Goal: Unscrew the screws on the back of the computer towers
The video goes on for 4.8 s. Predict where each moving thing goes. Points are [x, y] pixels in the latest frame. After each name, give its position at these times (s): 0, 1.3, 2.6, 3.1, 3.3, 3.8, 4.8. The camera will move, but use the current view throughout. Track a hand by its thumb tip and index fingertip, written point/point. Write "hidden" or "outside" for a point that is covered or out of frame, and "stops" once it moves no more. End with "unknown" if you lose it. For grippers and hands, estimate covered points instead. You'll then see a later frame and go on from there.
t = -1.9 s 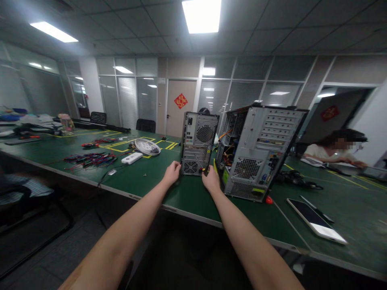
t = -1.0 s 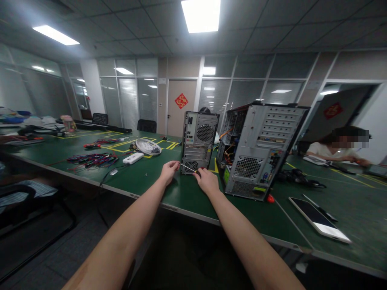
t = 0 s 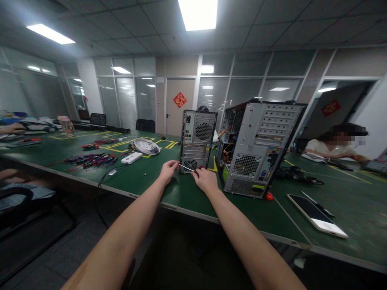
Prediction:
yellow and black screwdriver: [194, 171] [192, 171] [195, 169] [195, 182] [192, 184] [189, 185] [186, 183]
right hand: [192, 172]/[196, 174] [191, 172]/[195, 172] [194, 171]/[194, 171] [190, 174]/[191, 178] [188, 176]/[188, 181] [184, 175]/[184, 179] [183, 172]/[182, 177]

